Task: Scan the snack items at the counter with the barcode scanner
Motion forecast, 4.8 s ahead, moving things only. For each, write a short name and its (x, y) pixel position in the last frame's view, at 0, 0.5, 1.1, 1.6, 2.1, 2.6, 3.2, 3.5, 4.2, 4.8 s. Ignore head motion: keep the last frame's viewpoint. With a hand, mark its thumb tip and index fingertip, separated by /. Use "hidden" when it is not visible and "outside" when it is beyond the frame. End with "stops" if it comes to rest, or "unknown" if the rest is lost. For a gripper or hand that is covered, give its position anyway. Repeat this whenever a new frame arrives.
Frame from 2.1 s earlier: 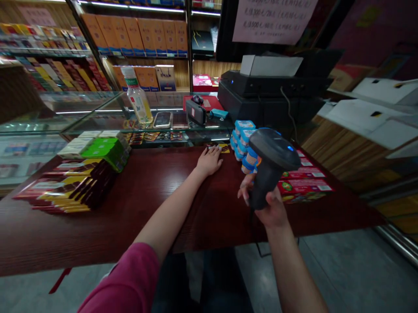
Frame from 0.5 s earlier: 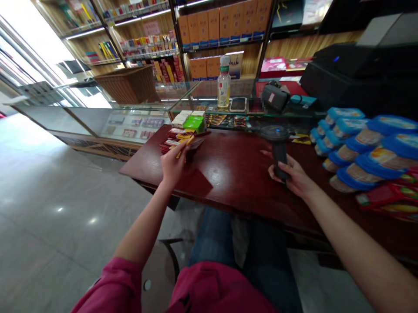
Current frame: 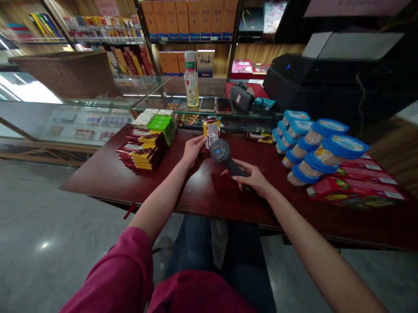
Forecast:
black handheld barcode scanner: (227, 159) (224, 162) (273, 166) (282, 167) (283, 169) (257, 164) (230, 168) (246, 171) (249, 178) (277, 172)
maroon and yellow snack packet: (212, 132) (211, 134) (245, 146) (263, 138) stops
maroon and yellow snack packet: hidden hidden hidden hidden hidden (138, 148) (136, 158) (177, 158) (219, 149) (228, 141)
left hand: (210, 138)/(210, 137) (208, 139)/(209, 137) (239, 148)/(245, 144) (257, 144)/(262, 141) (256, 144)/(264, 134) (195, 154)/(205, 135) (134, 164)/(141, 157) (166, 160)/(169, 154) (214, 152)/(215, 149) (226, 144)/(228, 140)
right hand: (230, 179)/(225, 160) (230, 180)/(224, 161) (269, 189)/(271, 168) (278, 188)/(278, 172) (279, 187)/(277, 175) (257, 178)/(252, 173) (234, 176)/(227, 168) (250, 184)/(242, 174) (255, 200)/(249, 187) (269, 187)/(271, 178)

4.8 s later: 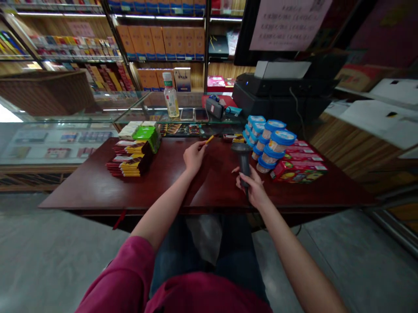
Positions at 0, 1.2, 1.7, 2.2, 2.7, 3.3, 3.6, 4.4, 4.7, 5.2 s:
black handheld barcode scanner: (244, 162) (201, 161) (183, 169) (229, 164) (235, 162) (245, 162) (246, 161) (230, 160) (197, 164) (200, 164)
maroon and yellow snack packet: (206, 143) (234, 136) (234, 136) (234, 136) (234, 136) (234, 136) hidden hidden hidden hidden
maroon and yellow snack packet: hidden (122, 163) (125, 166) (186, 144) (217, 143) (219, 135) (236, 134) (231, 135) stops
maroon and yellow snack packet: hidden hidden hidden hidden hidden hidden hidden (124, 162) (124, 162) (148, 168)
left hand: (205, 146)/(206, 143) (159, 167)/(164, 150) (121, 174)/(126, 159) (183, 151)/(185, 147) (213, 148)/(215, 145) (214, 141)/(218, 135) (228, 139)/(234, 136) (182, 155)/(189, 139) (121, 174)/(120, 152) (142, 172)/(146, 165)
right hand: (239, 174)/(241, 168) (206, 170)/(200, 168) (189, 175)/(182, 174) (232, 176)/(226, 170) (239, 173)/(233, 168) (246, 172)/(241, 168) (248, 172)/(245, 165) (233, 168)/(226, 166) (202, 169)/(195, 168) (205, 173)/(198, 169)

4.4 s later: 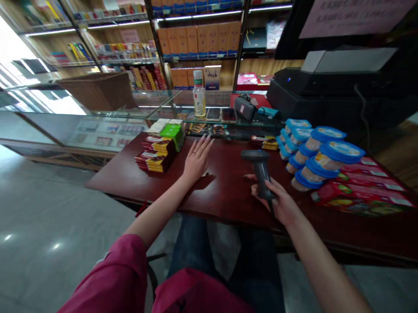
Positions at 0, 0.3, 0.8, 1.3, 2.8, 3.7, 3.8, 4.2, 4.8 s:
black handheld barcode scanner: (260, 170) (220, 170) (223, 170) (227, 174) (276, 172) (235, 171) (216, 173) (201, 175) (221, 177)
maroon and yellow snack packet: (150, 156) (150, 156) (170, 167) (204, 150) (269, 139) (261, 140) stops
maroon and yellow snack packet: hidden hidden hidden hidden (167, 154) (157, 164) (156, 165) (152, 168) (197, 153)
left hand: (204, 157)/(214, 141) (147, 168)/(148, 148) (165, 169)/(169, 163) (201, 152)/(202, 151) (259, 144)/(265, 141) (171, 166)/(179, 153) (154, 168)/(161, 153) (153, 172)/(160, 160) (199, 155)/(201, 154)
right hand: (262, 181)/(254, 176) (225, 176)/(218, 174) (228, 181)/(220, 175) (229, 189)/(223, 181) (275, 180)/(271, 175) (236, 190)/(231, 178) (218, 191)/(213, 180) (203, 189)/(198, 178) (222, 194)/(217, 182)

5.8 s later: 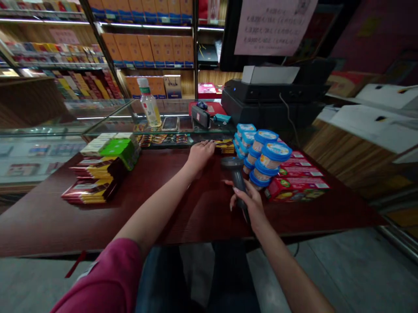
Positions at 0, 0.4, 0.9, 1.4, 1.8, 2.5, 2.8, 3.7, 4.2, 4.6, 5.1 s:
black handheld barcode scanner: (237, 177) (233, 177) (212, 182) (147, 204) (175, 197) (180, 195) (198, 187) (236, 179) (207, 181) (148, 191) (175, 174)
maroon and yellow snack packet: (215, 143) (226, 139) (220, 144) (220, 144) (220, 144) (220, 144) (220, 144) hidden hidden hidden hidden
maroon and yellow snack packet: (88, 187) (88, 187) (88, 187) (100, 188) (142, 178) (163, 170) (170, 169) (226, 140) (222, 141) stops
maroon and yellow snack packet: hidden hidden hidden hidden hidden (89, 191) (89, 191) (89, 191) (89, 191) (94, 193) (128, 184)
left hand: (211, 148)/(214, 147) (221, 150)/(227, 143) (173, 175)/(182, 157) (87, 204)/(95, 184) (130, 185)/(135, 177) (157, 173)/(160, 171) (168, 178)/(169, 169) (221, 148)/(225, 141) (145, 184)/(153, 165) (80, 206)/(86, 184) (119, 195)/(126, 184)
right hand: (233, 187)/(233, 180) (231, 189)/(232, 179) (214, 193)/(207, 187) (151, 217)/(146, 209) (180, 213)/(172, 205) (181, 213)/(178, 200) (198, 199)/(196, 193) (234, 189)/(232, 185) (209, 191)/(202, 187) (152, 194)/(147, 192) (177, 186)/(174, 175)

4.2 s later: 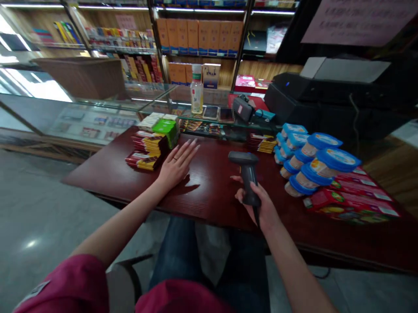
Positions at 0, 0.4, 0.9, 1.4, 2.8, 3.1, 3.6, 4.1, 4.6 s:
black handheld barcode scanner: (248, 173) (193, 169) (216, 160) (235, 151) (278, 175) (278, 176) (210, 170) (192, 173) (232, 176)
maroon and yellow snack packet: (142, 158) (145, 161) (171, 160) (206, 138) (264, 136) stops
maroon and yellow snack packet: hidden hidden hidden (142, 160) (142, 160) (142, 160) (144, 163) (146, 167) (201, 150)
left hand: (186, 164)/(196, 148) (135, 168)/(140, 153) (164, 167)/(170, 159) (203, 141)/(205, 141) (259, 141)/(263, 139) (252, 148)/(265, 137) (148, 171)/(156, 155) (139, 176)/(148, 169) (195, 154)/(196, 151)
right hand: (249, 182)/(240, 177) (197, 172)/(190, 170) (217, 171)/(214, 160) (237, 162)/(229, 156) (276, 183)/(272, 176) (277, 185)/(272, 177) (209, 183)/(206, 173) (193, 182)/(190, 175) (229, 187)/(227, 179)

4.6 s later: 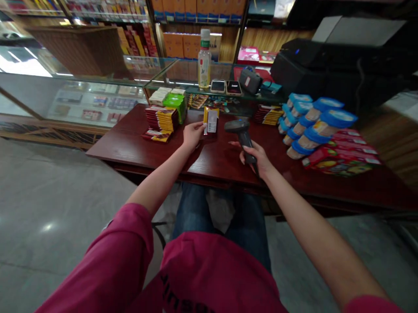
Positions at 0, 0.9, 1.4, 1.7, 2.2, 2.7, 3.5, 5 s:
black handheld barcode scanner: (244, 138) (254, 135) (284, 135) (285, 133) (261, 135) (199, 137) (247, 133) (281, 139)
maroon and yellow snack packet: (211, 121) (218, 120) (274, 105) (275, 104) (269, 105) (269, 105) (269, 105) hidden
maroon and yellow snack packet: (157, 135) (157, 135) (157, 135) (157, 135) (157, 135) (156, 135) (213, 119) (279, 101)
left hand: (205, 125)/(206, 123) (215, 124)/(215, 121) (264, 109)/(268, 108) (266, 112)/(270, 109) (209, 131)/(220, 120) (150, 143)/(154, 130) (208, 123)/(209, 122) (265, 108)/(267, 108)
right hand: (241, 147)/(238, 142) (255, 142)/(249, 139) (282, 140)/(278, 139) (282, 140)/(277, 138) (261, 144)/(255, 140) (201, 143)/(198, 144) (247, 141)/(242, 139) (280, 145)/(274, 143)

